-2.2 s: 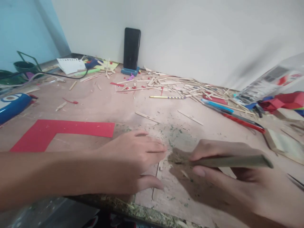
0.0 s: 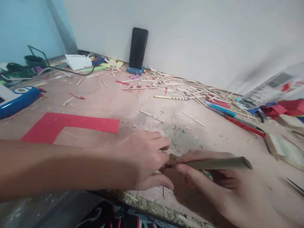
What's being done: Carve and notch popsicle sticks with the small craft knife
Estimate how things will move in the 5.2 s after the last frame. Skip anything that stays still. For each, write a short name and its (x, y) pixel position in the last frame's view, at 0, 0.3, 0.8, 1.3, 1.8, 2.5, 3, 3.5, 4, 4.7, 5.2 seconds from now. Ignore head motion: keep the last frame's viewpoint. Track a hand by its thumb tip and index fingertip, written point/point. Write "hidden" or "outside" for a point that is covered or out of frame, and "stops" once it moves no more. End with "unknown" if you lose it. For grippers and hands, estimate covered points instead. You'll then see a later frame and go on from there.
craft knife with olive handle: (209, 165) (211, 169) (212, 167) (214, 167) (217, 168) (218, 167) (219, 178) (221, 180) (222, 170) (216, 173) (220, 158)
wooden popsicle stick: (163, 173) (163, 173) (163, 173) (162, 172) (160, 167) (163, 163) (162, 162) (163, 163) (163, 162) (163, 162) (165, 158)
left hand: (175, 187)/(161, 162) (174, 185)/(160, 163) (174, 187)/(161, 162) (174, 185)/(165, 162) (167, 181)/(159, 168) (160, 163)/(156, 164) (159, 161)/(153, 165) (159, 161)/(153, 166) (159, 161)/(152, 166) (160, 162)/(152, 167) (158, 155)/(153, 161)

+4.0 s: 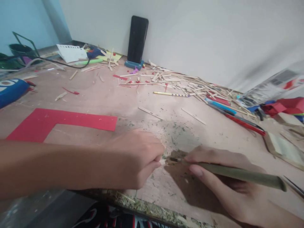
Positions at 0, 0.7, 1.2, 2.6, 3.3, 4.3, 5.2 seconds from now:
craft knife with olive handle: (227, 172) (220, 175) (225, 160) (216, 162) (211, 159) (203, 147) (204, 149)
left hand: (159, 161)/(151, 165) (159, 161)/(151, 166) (158, 154)/(152, 161) (160, 153)/(157, 159) (159, 153)/(156, 159) (159, 154)/(159, 161) (159, 154)/(158, 161)
right hand: (189, 162)/(185, 166) (186, 170)/(176, 172) (190, 158)/(189, 159) (187, 164)/(183, 165) (182, 162)/(177, 162) (186, 156)/(180, 154) (187, 159)/(184, 159)

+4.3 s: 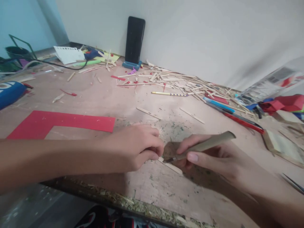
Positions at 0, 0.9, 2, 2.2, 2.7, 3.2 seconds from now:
craft knife with olive handle: (201, 146) (202, 148) (262, 89) (275, 76) (284, 42) (196, 104)
wooden popsicle stick: (166, 164) (167, 164) (161, 156) (149, 126) (155, 131) (154, 137)
left hand: (157, 154)/(157, 161) (157, 154)/(157, 161) (151, 148)/(148, 155) (151, 114)/(147, 119) (159, 124)/(154, 129) (151, 137)/(147, 139)
right hand: (184, 156)/(178, 153) (185, 158)/(182, 159) unknown

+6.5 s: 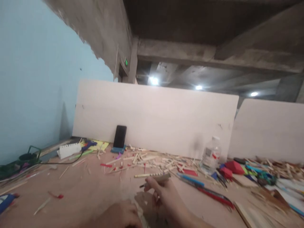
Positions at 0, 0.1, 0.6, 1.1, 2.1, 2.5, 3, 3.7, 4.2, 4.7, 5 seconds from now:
craft knife with olive handle: (156, 181) (160, 190) (164, 219) (158, 226) outside (157, 221) outside stops
right hand: (145, 175)/(144, 183) (147, 184)/(147, 192) outside outside outside outside outside outside outside outside outside

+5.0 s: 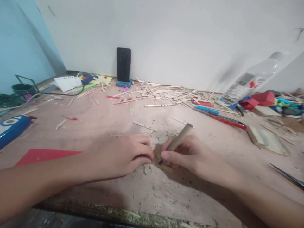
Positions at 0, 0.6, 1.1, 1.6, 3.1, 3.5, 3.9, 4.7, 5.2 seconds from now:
craft knife with olive handle: (177, 142) (184, 140) (179, 143) (177, 146) (184, 136) (181, 141) (179, 142) (180, 144) (176, 139)
wooden popsicle stick: (158, 165) (158, 165) (158, 165) (158, 163) (157, 159) stops
right hand: (157, 158)/(161, 162) (164, 151)/(163, 150) (159, 151)/(170, 166) (157, 154)/(162, 163) (163, 144)/(167, 153) (161, 145)/(168, 148) (160, 145)/(166, 154) (160, 146)/(163, 156) (158, 141)/(167, 155)

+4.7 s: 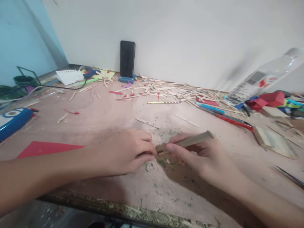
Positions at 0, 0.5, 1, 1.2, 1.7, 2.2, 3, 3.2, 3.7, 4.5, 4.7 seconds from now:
craft knife with olive handle: (186, 142) (181, 137) (183, 137) (183, 139) (182, 144) (184, 143) (183, 144) (182, 145) (182, 146) (184, 147) (187, 152)
right hand: (165, 144)/(166, 154) (162, 138)/(171, 153) (165, 138)/(174, 155) (165, 141)/(171, 155) (164, 150)/(163, 155) (165, 150)/(165, 157) (164, 150)/(164, 157) (163, 149)/(163, 159) (164, 152)/(162, 158) (163, 155)/(163, 158) (165, 155)/(163, 159)

